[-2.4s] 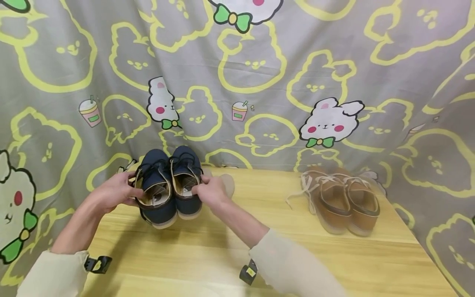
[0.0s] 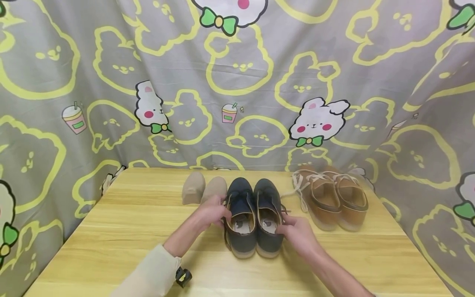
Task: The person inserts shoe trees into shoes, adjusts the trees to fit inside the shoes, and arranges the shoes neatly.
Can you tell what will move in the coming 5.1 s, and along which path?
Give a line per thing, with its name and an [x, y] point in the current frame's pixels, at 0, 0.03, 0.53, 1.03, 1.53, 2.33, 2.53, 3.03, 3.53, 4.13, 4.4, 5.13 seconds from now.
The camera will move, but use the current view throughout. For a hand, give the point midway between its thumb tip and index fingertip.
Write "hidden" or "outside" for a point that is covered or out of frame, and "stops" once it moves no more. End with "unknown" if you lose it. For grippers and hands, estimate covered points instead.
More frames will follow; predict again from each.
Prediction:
navy lace-up shoe: [268, 217] [268, 217] [268, 217] [267, 217] [265, 217] [269, 219] [271, 219] [274, 219] stops
right hand: [277, 223] [277, 223] [278, 219] [277, 217] [274, 220] [283, 215] [284, 218] [289, 218] [295, 216] [296, 216] [295, 211] [282, 197]

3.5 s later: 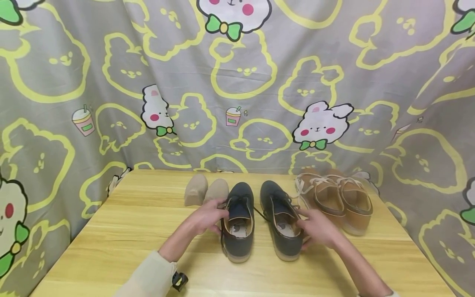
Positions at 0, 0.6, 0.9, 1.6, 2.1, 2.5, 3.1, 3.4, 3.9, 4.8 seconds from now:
left hand: [227, 211] [229, 210] [229, 210] [229, 210] [210, 192] [194, 184] [193, 193] [188, 193] [180, 188] [175, 186]
right hand: [298, 219] [299, 219] [299, 214] [286, 200] [278, 200] [274, 199] [266, 208] stops

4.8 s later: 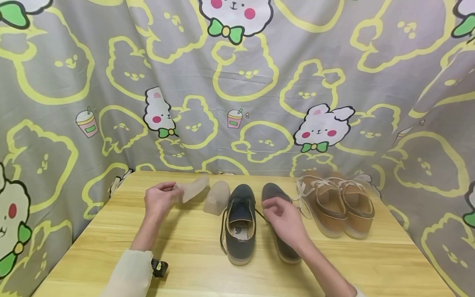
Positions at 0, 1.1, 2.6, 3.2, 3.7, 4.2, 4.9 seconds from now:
beige shoe tree: [192, 189] [196, 181] [199, 184] [201, 188] [213, 192] [219, 205] [228, 224]
left hand: [177, 187] [182, 181] [183, 183] [184, 184] [195, 187] [202, 196] [220, 211]
right hand: [264, 210] [247, 207] [241, 222] unknown

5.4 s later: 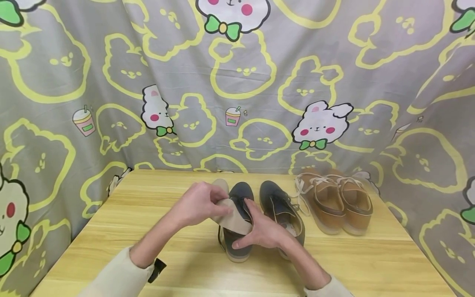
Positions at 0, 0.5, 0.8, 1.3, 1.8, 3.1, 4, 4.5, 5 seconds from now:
left hand: [229, 211] [237, 209] [240, 209] [247, 214] [241, 214] [241, 220] [241, 221] [235, 211] [235, 213]

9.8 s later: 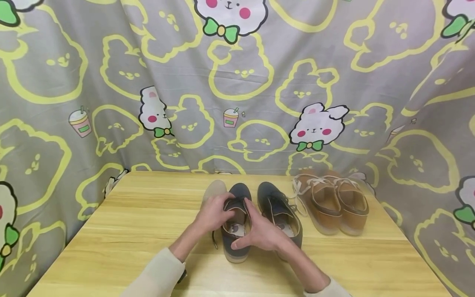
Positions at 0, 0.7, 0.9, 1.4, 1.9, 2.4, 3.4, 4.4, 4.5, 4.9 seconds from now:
left hand: [234, 206] [234, 206] [234, 206] [234, 205] [236, 204] [235, 205] [234, 205] [229, 205] [228, 205] [220, 197]

